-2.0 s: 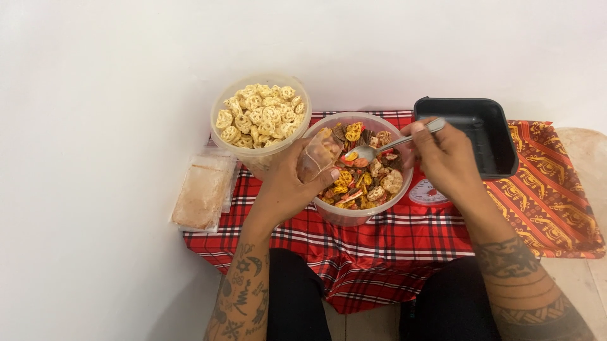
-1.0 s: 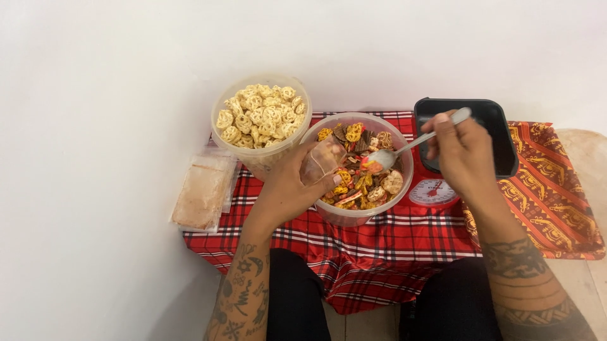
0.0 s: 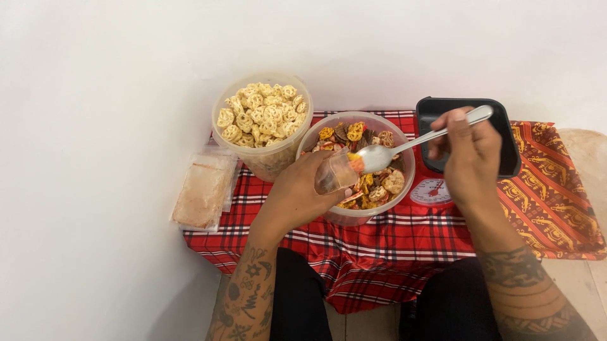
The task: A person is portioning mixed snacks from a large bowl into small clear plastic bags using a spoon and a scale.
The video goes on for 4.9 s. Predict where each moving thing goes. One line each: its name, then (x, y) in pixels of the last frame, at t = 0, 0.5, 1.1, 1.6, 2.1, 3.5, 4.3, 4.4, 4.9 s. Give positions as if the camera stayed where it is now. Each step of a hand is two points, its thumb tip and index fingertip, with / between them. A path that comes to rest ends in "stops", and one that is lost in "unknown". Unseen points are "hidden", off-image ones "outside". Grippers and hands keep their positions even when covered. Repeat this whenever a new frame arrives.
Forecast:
metal spoon: (422, 139) (404, 148) (398, 162) (403, 167) (417, 128) (363, 197) (405, 219) stops
small clear plastic bag of mixed snacks: (335, 177) (337, 184) (330, 205) (326, 208) (321, 205) (307, 197) (381, 164) (408, 146) (500, 97)
left hand: (343, 196)/(331, 155) (358, 201)/(342, 162) (357, 187)/(374, 181) (355, 187)/(366, 191) (348, 188)/(355, 167) (318, 159)/(324, 158) (438, 130)/(407, 100) (466, 92)/(426, 70) (510, 117)/(466, 97)
right hand: (456, 111)/(435, 127) (440, 121)/(410, 135) (404, 160)/(390, 168) (393, 169)/(382, 172) (457, 115)/(439, 121) (395, 218)/(367, 205) (413, 158)/(379, 142) (430, 166)/(397, 121) (451, 138)/(485, 110)

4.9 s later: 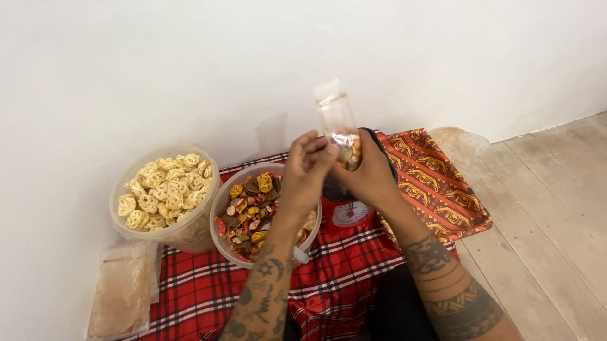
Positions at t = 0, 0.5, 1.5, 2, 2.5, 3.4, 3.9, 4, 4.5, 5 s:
metal spoon: (297, 252) (297, 252) (297, 252) (297, 252) (287, 248) (269, 240) (262, 229) (263, 229) (273, 193) (269, 194)
small clear plastic bag of mixed snacks: (339, 128) (330, 148) (329, 151) (330, 150) (318, 148) (197, 225) (191, 242) (201, 242) stops
left hand: (339, 145)/(319, 133) (321, 140)/(301, 139) (309, 136)/(309, 139) (310, 135)/(309, 140) (337, 162)/(313, 142) (187, 195)/(204, 191) (183, 208)/(215, 214) (203, 216)/(221, 212) (202, 215)/(222, 215) (204, 214)/(226, 208)
right hand: (319, 166)/(339, 137) (324, 169)/(355, 132) (346, 140)/(357, 137) (350, 138)/(355, 137) (339, 148)/(339, 127) (300, 261)/(289, 227) (268, 231)/(260, 219) (263, 233)/(258, 224) (285, 179)/(287, 181) (284, 184)/(281, 181)

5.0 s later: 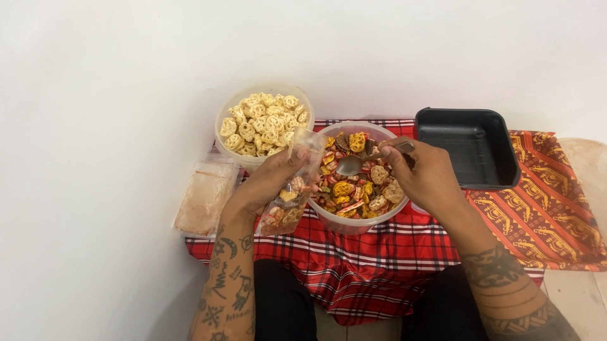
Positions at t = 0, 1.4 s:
metal spoon: (375, 156) (417, 139)
small clear plastic bag of mixed snacks: (291, 185) (309, 203)
left hand: (301, 156)/(317, 158) (333, 182)/(336, 197)
right hand: (384, 151)/(379, 148) (454, 118)/(433, 127)

